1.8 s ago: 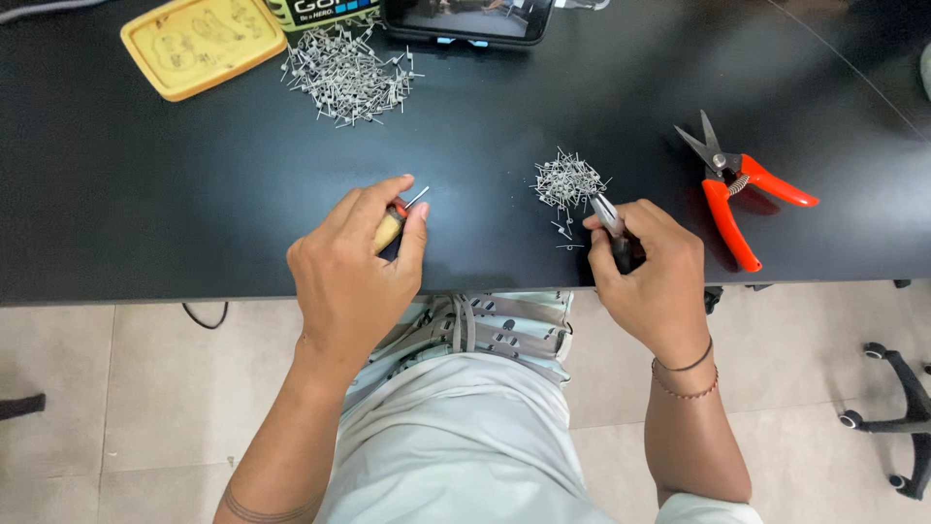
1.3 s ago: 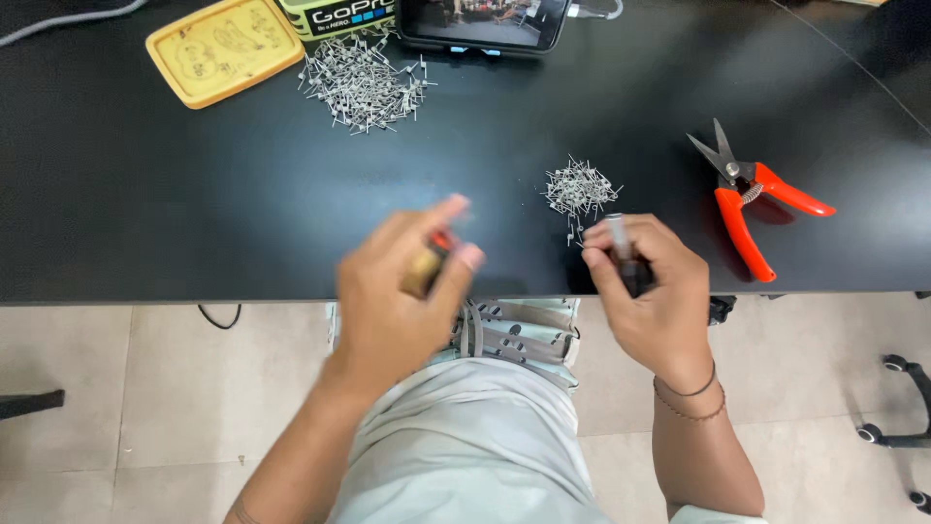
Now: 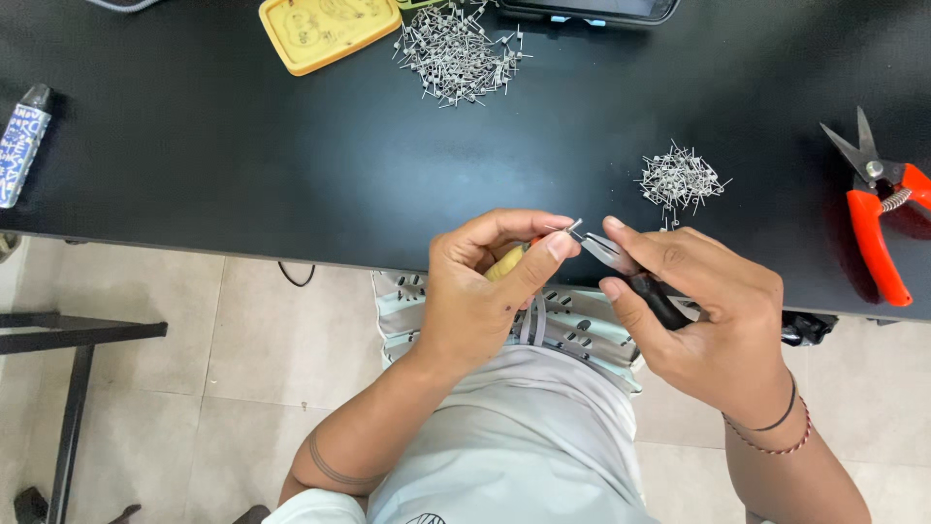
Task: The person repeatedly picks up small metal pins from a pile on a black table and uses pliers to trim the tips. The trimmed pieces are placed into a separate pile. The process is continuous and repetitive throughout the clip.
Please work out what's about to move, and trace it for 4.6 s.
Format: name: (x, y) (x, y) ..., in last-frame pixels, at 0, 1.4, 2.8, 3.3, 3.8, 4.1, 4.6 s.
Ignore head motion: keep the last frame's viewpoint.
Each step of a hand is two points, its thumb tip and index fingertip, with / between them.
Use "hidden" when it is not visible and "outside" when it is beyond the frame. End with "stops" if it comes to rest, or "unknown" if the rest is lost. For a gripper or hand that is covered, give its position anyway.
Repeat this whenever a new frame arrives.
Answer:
wooden-handled awl with red collar: (511, 261) (496, 246) (513, 237) (521, 247) (523, 253) (515, 264) (520, 266)
black-handled pliers: (640, 282) (624, 273) (629, 265) (634, 271) (634, 274) stops
small metal pin: (573, 231) (553, 206) (570, 210) (579, 219) (580, 229) stops
left hand: (563, 244)/(565, 229) (536, 222)/(554, 201) (555, 227)/(562, 205) (562, 227)/(571, 213) (564, 231)/(571, 220) (549, 252)/(566, 238) (570, 248)/(577, 221)

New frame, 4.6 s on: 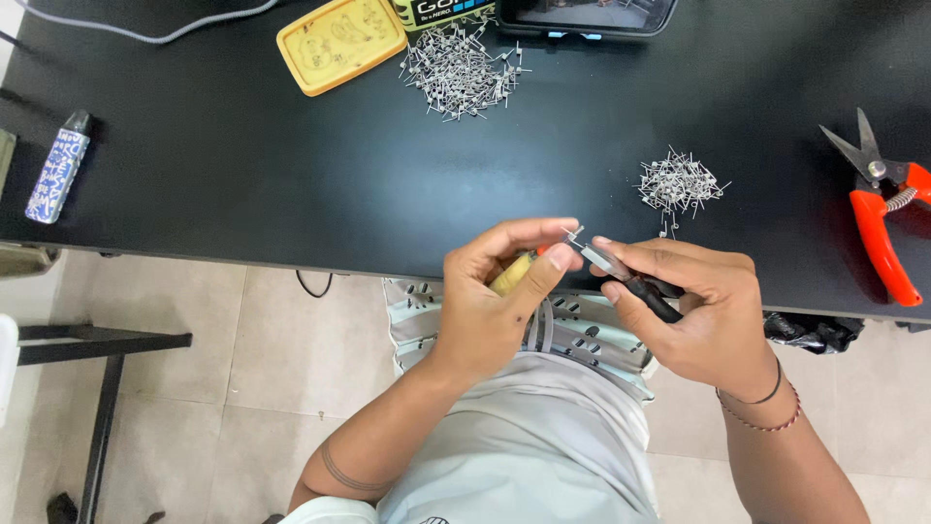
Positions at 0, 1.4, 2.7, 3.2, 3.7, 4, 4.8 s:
wooden-handled awl with red collar: (518, 271) (480, 210) (535, 288) (490, 263) (490, 269) (495, 259) (491, 253)
black-handled pliers: (633, 282) (689, 230) (684, 261) (629, 281) (614, 282) (613, 280) (614, 274)
small metal pin: hidden hidden (611, 248) (547, 232) (552, 239) (556, 236) (546, 218)
left hand: (564, 253)/(572, 227) (511, 196)/(504, 168) (595, 281)/(605, 241) (536, 239)/(544, 217) (538, 244)/(550, 230) (544, 237)/(534, 262) (541, 242)/(545, 209)
right hand: (604, 284)/(600, 244) (663, 235)/(676, 238) (599, 253)/(622, 251) (605, 283)/(601, 227) (585, 283)/(584, 238) (587, 285)/(582, 239) (586, 270)/(585, 228)

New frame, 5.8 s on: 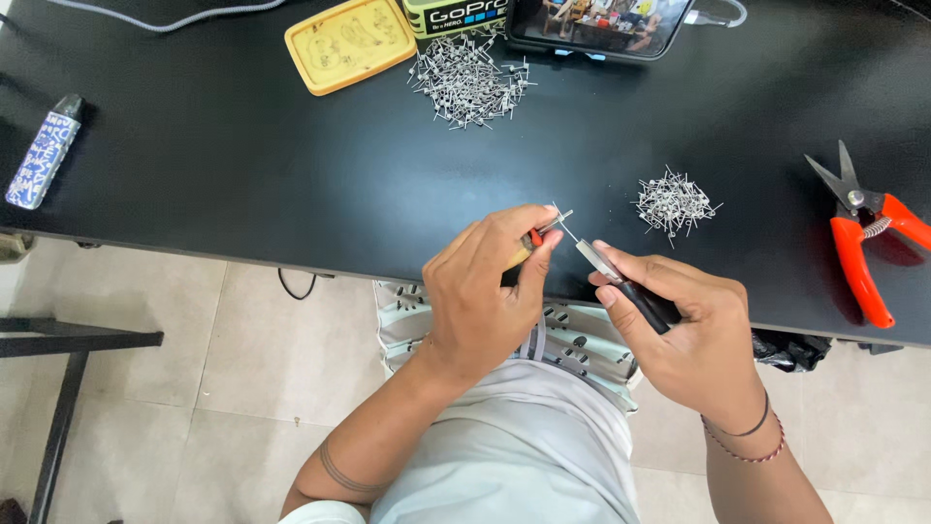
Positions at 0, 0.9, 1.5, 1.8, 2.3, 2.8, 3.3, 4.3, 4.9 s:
wooden-handled awl with red collar: (521, 249) (545, 273) (540, 281) (544, 277) (537, 289) (541, 286) (544, 287) (488, 217) (560, 303)
black-handled pliers: (624, 284) (643, 294) (644, 299) (646, 296) (650, 303) (656, 305) (660, 307) (721, 262) (724, 279)
small metal pin: (564, 224) (585, 249) (587, 253) (589, 248) (592, 261) (597, 263) (600, 260) hidden hidden
left hand: (551, 232)/(549, 219) (578, 256)/(579, 240) (582, 269)/(572, 236) (582, 265)/(584, 240) (590, 280)/(584, 243) (596, 283)/(588, 257) (594, 275)/(595, 251) (517, 202)/(490, 135) (611, 299)/(626, 260)
right hand: (599, 293)/(598, 250) (615, 299)/(610, 260) (614, 300)/(608, 262) (616, 296)/(608, 261) (621, 302)/(617, 269) (628, 304)/(623, 267) (631, 306)/(624, 271) (695, 250)/(709, 259) (657, 260)/(667, 271)

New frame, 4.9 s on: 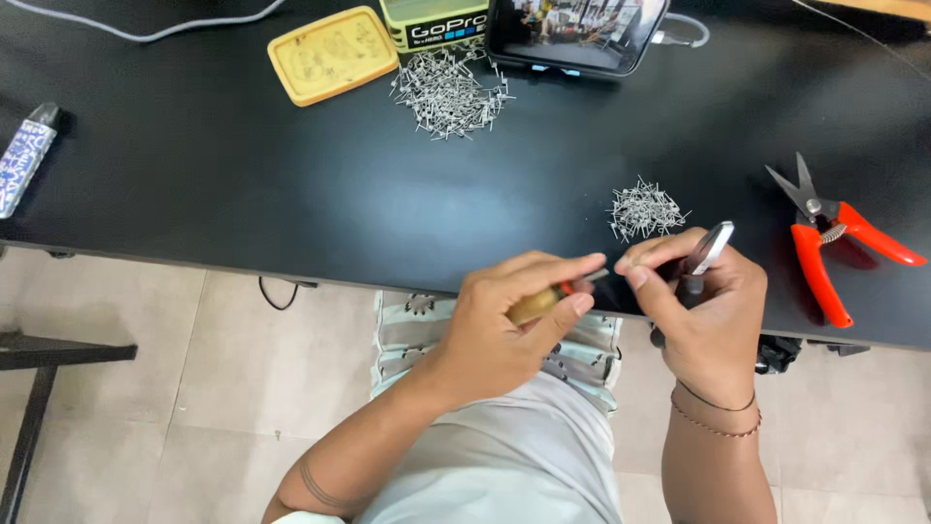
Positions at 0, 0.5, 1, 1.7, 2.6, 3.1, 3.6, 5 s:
wooden-handled awl with red collar: (538, 303) (519, 290) (486, 276) (492, 271) (489, 272) (503, 264) (515, 254) (504, 279)
black-handled pliers: (692, 278) (664, 298) (605, 290) (605, 288) (599, 288) (602, 285) (605, 287) (614, 292)
small metal pin: (617, 269) (589, 268) (546, 246) (551, 245) (543, 237) (549, 232) (550, 236) (560, 253)
left hand: (587, 298)/(600, 261) (576, 281)/(584, 265) (532, 254)/(534, 249) (539, 243)/(528, 258) (539, 263)/(545, 236) (534, 239)/(541, 222) (530, 237)/(541, 222) (541, 262)/(556, 249)
right hand: (630, 261)/(640, 272) (600, 287)/(601, 268) (576, 291)/(577, 245) (578, 295)/(572, 247) (573, 286)/(575, 246) (577, 291)/(573, 250) (579, 291)/(577, 252) (586, 293)/(580, 256)

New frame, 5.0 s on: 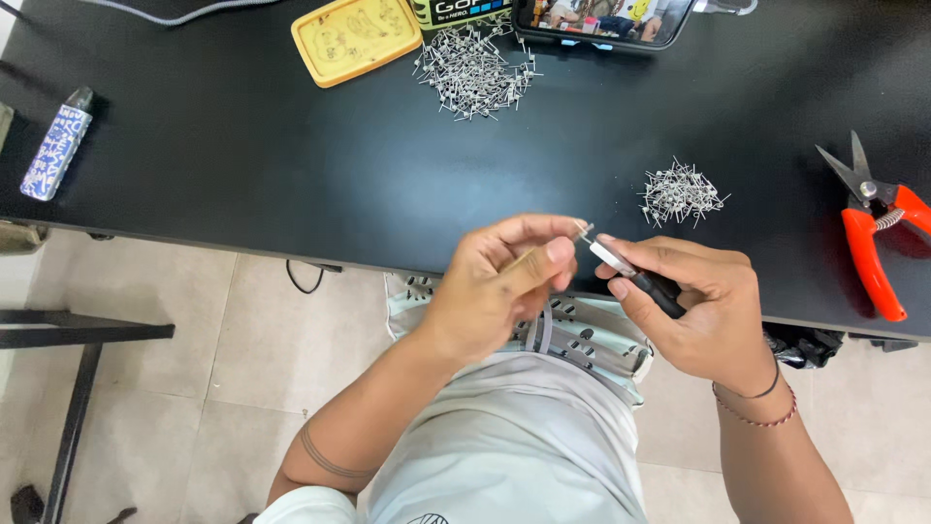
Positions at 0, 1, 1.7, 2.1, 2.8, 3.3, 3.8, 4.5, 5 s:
wooden-handled awl with red collar: (524, 265) (527, 273) (507, 292) (479, 209) (507, 257) (538, 277) (510, 259) stops
black-handled pliers: (640, 279) (675, 287) (712, 292) (746, 258) (704, 234) (680, 253) (635, 270) (623, 279) (622, 276)
small metal pin: hidden hidden hidden hidden (638, 222) (619, 249) (574, 233) stops
left hand: (563, 247)/(580, 233) (579, 263)/(588, 253) (561, 288)/(562, 278) (510, 193)/(476, 115) (546, 245)/(563, 204) (593, 275)/(603, 242) (562, 242)/(568, 228) (558, 242)/(562, 234) (561, 240)/(568, 237)
right hand: (610, 280)/(604, 241) (649, 290)/(645, 244) (688, 282)/(686, 249) (726, 248)/(715, 255) (654, 224)/(652, 228) (633, 245)/(627, 249) (609, 278)/(604, 246) (598, 286)/(589, 239) (597, 282)/(588, 238)

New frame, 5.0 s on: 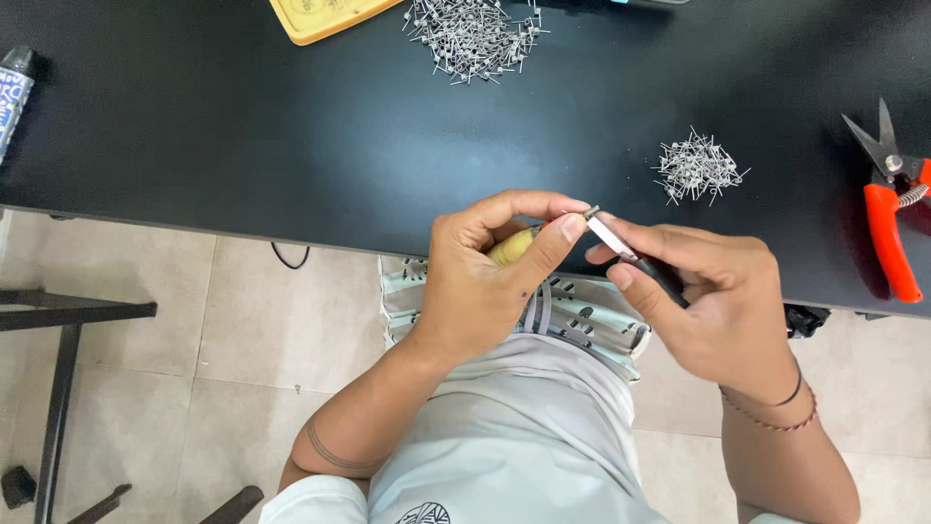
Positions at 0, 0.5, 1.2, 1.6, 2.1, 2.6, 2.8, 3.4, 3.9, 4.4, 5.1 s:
wooden-handled awl with red collar: (516, 245) (514, 244) (517, 242) (506, 241) (516, 247) (530, 230) (532, 227) (528, 270) (547, 245) (556, 239) (548, 267)
black-handled pliers: (640, 261) (643, 263) (657, 267) (642, 264) (632, 262) (638, 258) (641, 259) (657, 272) (661, 267) (671, 271) (668, 277)
small metal pin: (588, 214) (586, 213) (589, 220) (572, 206) (574, 207) (578, 200) (577, 198) (590, 224) (601, 217) (620, 225) (608, 233)
left hand: (576, 222)/(583, 219) (575, 222)/(581, 210) (571, 222)/(575, 203) (554, 214)/(576, 196) (569, 234)/(576, 205) (559, 198)/(570, 190) (558, 199)/(564, 192) (559, 231)/(586, 222) (589, 230)/(592, 206) (584, 222)/(615, 222) (610, 254)/(604, 218)
right hand: (612, 267)/(602, 219) (613, 262)/(619, 216) (626, 270)/(630, 221) (613, 261)/(619, 219) (604, 259)/(609, 214) (613, 265)/(611, 222) (613, 266)/(613, 223) (626, 274)/(627, 233) (633, 272)/(630, 229) (641, 274)/(637, 233) (639, 276)/(635, 237)

